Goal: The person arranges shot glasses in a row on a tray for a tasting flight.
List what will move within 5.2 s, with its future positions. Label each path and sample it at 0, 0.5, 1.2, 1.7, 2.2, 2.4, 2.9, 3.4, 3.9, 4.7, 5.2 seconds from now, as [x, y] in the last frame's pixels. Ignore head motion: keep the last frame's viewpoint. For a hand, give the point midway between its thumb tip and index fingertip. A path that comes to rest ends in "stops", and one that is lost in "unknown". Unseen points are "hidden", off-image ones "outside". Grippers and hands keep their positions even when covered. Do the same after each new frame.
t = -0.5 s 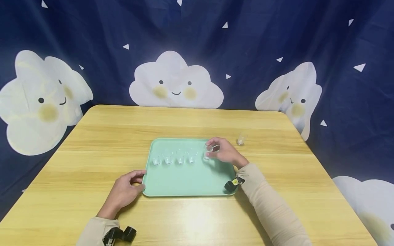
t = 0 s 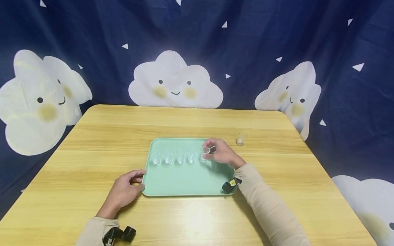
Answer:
right hand: [202, 153] [201, 154] [203, 150] [210, 143] [220, 136] [223, 135] [234, 132] [242, 129] [249, 127] [247, 132] [242, 135]

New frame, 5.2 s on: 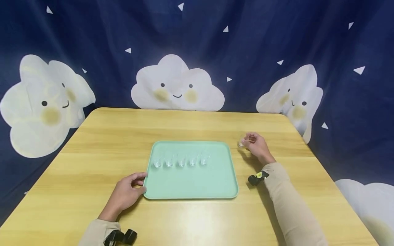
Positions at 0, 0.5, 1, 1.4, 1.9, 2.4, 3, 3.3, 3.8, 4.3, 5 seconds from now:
clear shot glass: [243, 141] [243, 142] [242, 141] [239, 141] [236, 142] [232, 144] [227, 148] [224, 149] [221, 154] [217, 157] hidden
right hand: [244, 138] [243, 138] [242, 138] [240, 138] [236, 139] [233, 140] [227, 145] [224, 147] [220, 150] [216, 155] unknown

